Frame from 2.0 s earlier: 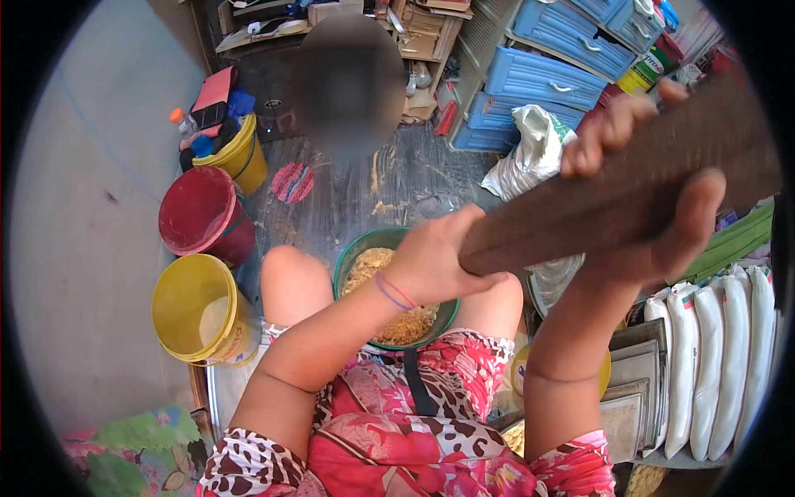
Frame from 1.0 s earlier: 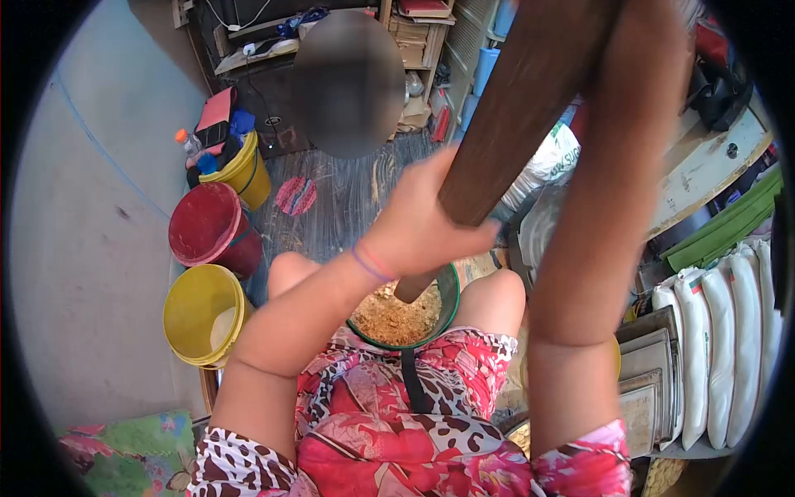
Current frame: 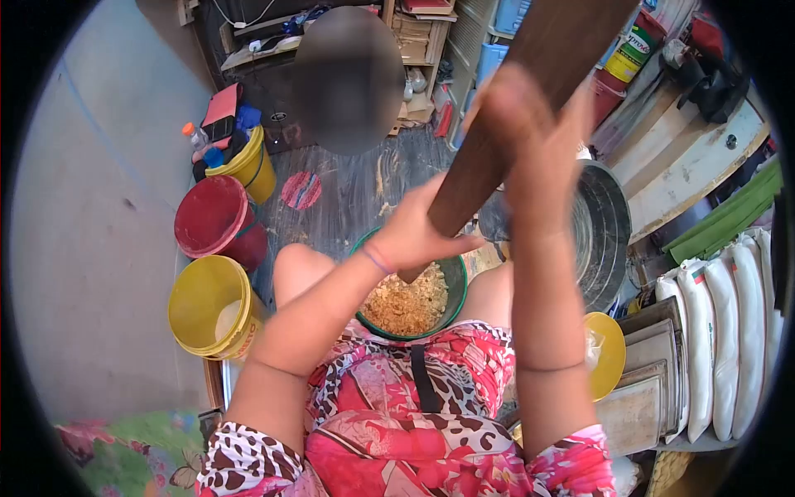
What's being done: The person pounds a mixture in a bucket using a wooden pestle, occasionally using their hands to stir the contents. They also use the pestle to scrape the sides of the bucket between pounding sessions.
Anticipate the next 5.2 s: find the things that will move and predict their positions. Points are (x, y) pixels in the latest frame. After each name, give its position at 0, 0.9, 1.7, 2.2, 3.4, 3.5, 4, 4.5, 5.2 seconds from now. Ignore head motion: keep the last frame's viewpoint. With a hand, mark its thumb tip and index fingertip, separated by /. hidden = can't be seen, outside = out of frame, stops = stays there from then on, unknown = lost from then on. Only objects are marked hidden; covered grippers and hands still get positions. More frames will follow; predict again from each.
long wooden pestle: (515, 106) (564, 104) (496, 108) (517, 137) (527, 133) (541, 97) (548, 114) (545, 120) (595, 125)
left hand: (480, 242)/(470, 175) (479, 251)/(473, 194) (434, 263)/(435, 232) (630, 118)/(607, 46) (659, 58)/(640, 67) (552, 157)/(542, 83) (442, 267)/(440, 241) (640, 63)/(633, 25) (446, 277)/(450, 227)
right hand: (481, 88)/(520, 48) (454, 197)/(511, 149) (408, 238)/(436, 208) unknown

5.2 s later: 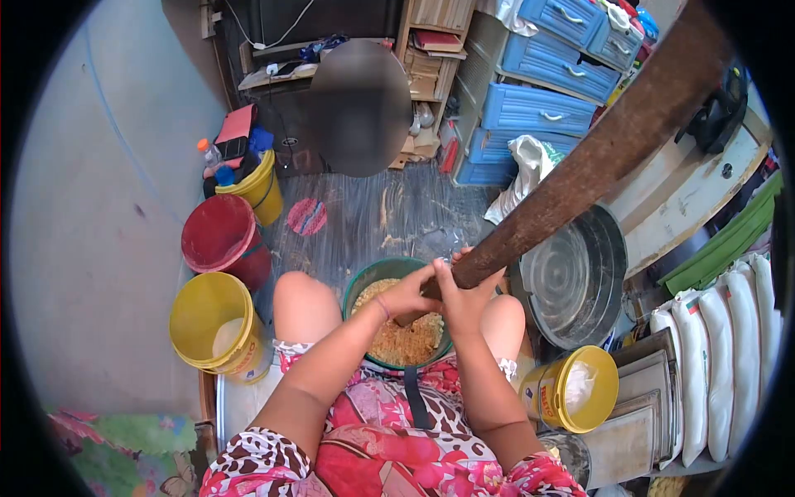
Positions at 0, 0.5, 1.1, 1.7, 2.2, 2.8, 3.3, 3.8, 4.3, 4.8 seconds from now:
long wooden pestle: (590, 168) (602, 178) (523, 157) (558, 136) (552, 152) (592, 162) (572, 168) (593, 155) (541, 155) (544, 183)
left hand: (444, 310)/(450, 263) (463, 300)/(458, 264) (497, 243)/(478, 175) (487, 261)/(480, 210) (449, 290)/(451, 252) (577, 226)/(566, 165) (434, 305)/(433, 281) (587, 224)/(573, 151) (430, 297)/(431, 276) (539, 244)/(534, 162)
right hand: (437, 266)/(482, 245) (451, 276)/(486, 252) (499, 168)/(509, 144) (492, 158)/(538, 123) (443, 243)/(490, 212) (637, 64)/(672, 43) (414, 286)/(435, 267) (637, 62)/(690, 35) (408, 285)/(435, 266) (546, 100)/(627, 74)

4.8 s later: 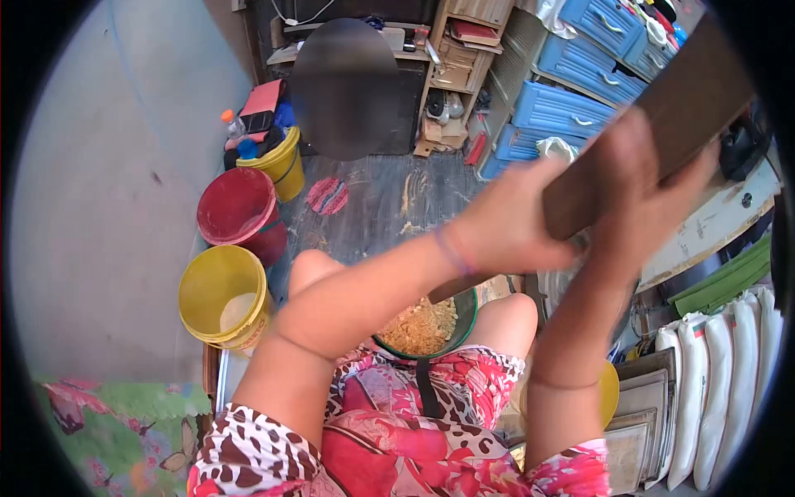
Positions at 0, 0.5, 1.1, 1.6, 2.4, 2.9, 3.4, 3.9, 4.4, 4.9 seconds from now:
long wooden pestle: (590, 193) (599, 184) (686, 180) (524, 173) (468, 149) (446, 153) (459, 161) (543, 172) (596, 337) (603, 336)
green plastic bucket: (421, 308) (421, 308) (421, 308) (421, 308) (421, 308) (421, 308) (421, 308) (421, 308) (416, 303) (444, 308)
left hand: (575, 251)/(577, 169) (459, 307)/(467, 272) (695, 221)/(681, 116) (460, 281)/(459, 248) (444, 272)/(442, 247) (439, 273)/(437, 252) (445, 276)/(441, 254) (458, 286)/(454, 254) (383, 262)/(375, 257) (434, 271)/(434, 246)
right hand: (609, 115)/(678, 101) (431, 292)/(454, 271) unknown

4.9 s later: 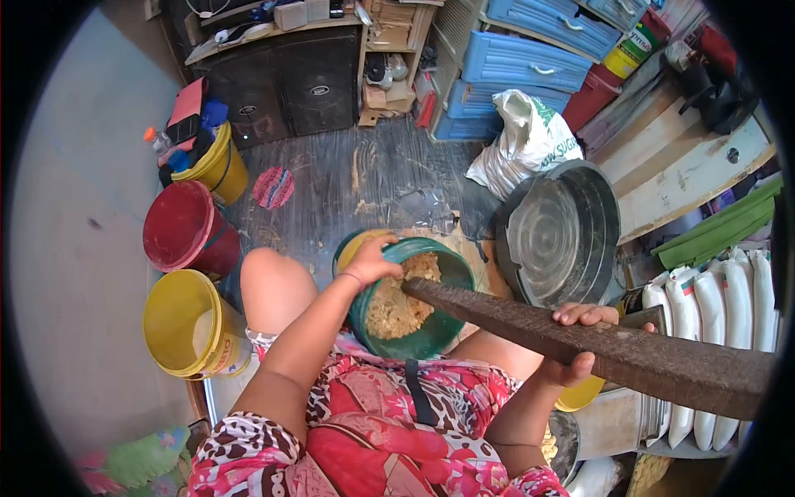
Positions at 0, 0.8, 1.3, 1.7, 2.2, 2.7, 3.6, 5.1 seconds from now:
long wooden pestle: (596, 349) (574, 306) (596, 237) (586, 263) (584, 328) (586, 304) (621, 277) (539, 130)
green plastic bucket: (411, 299) (392, 273) stops
left hand: (394, 262)/(390, 232) (341, 274)/(333, 253) (346, 272)/(346, 252) (376, 276)/(378, 270) (406, 290)/(411, 282) (390, 297)/(398, 290) (364, 260)/(359, 256) (359, 272)/(355, 263)
right hand: (584, 361)/(650, 317) (600, 329)/(636, 263) (585, 224)/(617, 186) (575, 258)/(614, 221) (613, 360)/(659, 288) (612, 324)/(643, 264) (700, 309)/(676, 204) (424, 209)/(467, 186)

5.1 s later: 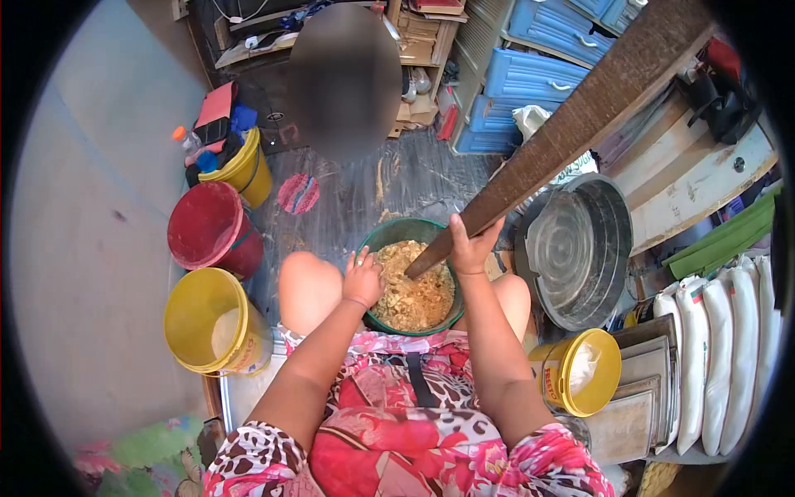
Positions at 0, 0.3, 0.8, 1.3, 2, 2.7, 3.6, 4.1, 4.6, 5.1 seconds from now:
long wooden pestle: (553, 143) (589, 172) (571, 114) (584, 171) (549, 133) (618, 157) (601, 162) (543, 135) (521, 122) (572, 136)
left hand: (383, 275)/(379, 266) (381, 275)/(379, 268) (380, 274)/(379, 267) (374, 268)/(375, 251) (370, 268)/(374, 257) (371, 271)/(376, 259) (368, 266)/(371, 249) (371, 268)/(373, 251) (455, 249)/(452, 219) (644, 126)/(616, 77)
right hand: (448, 215)/(486, 194) (488, 215)/(540, 202) unknown

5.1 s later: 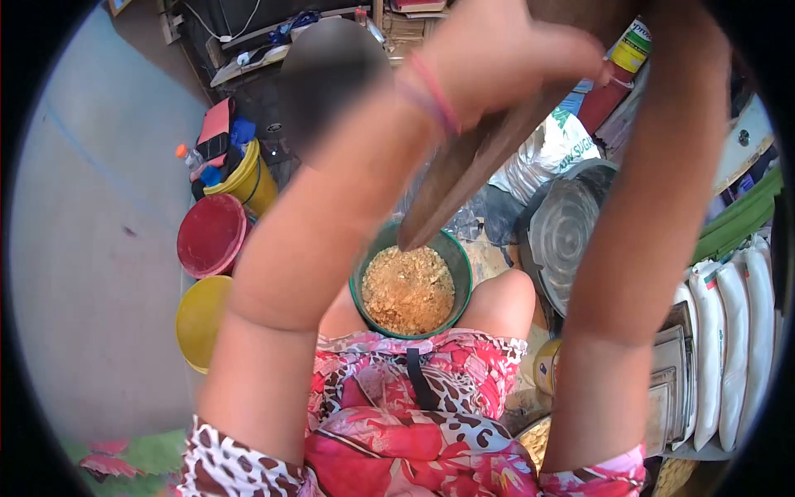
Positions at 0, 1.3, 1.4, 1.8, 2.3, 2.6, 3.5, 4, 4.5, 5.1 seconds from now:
long wooden pestle: (515, 112) (488, 117) (499, 109) (532, 114) (529, 115) (543, 115) (511, 127) (572, 98) (523, 124) (570, 70)
left hand: (597, 86)/(569, 42) (449, 238)/(442, 201) (442, 252)/(439, 224) (456, 256)/(458, 209) (476, 232)/(466, 171) (445, 270)/(444, 232) (441, 268)/(441, 238) (590, 197)/(578, 94) (434, 272)/(435, 245) (595, 177)/(611, 103)

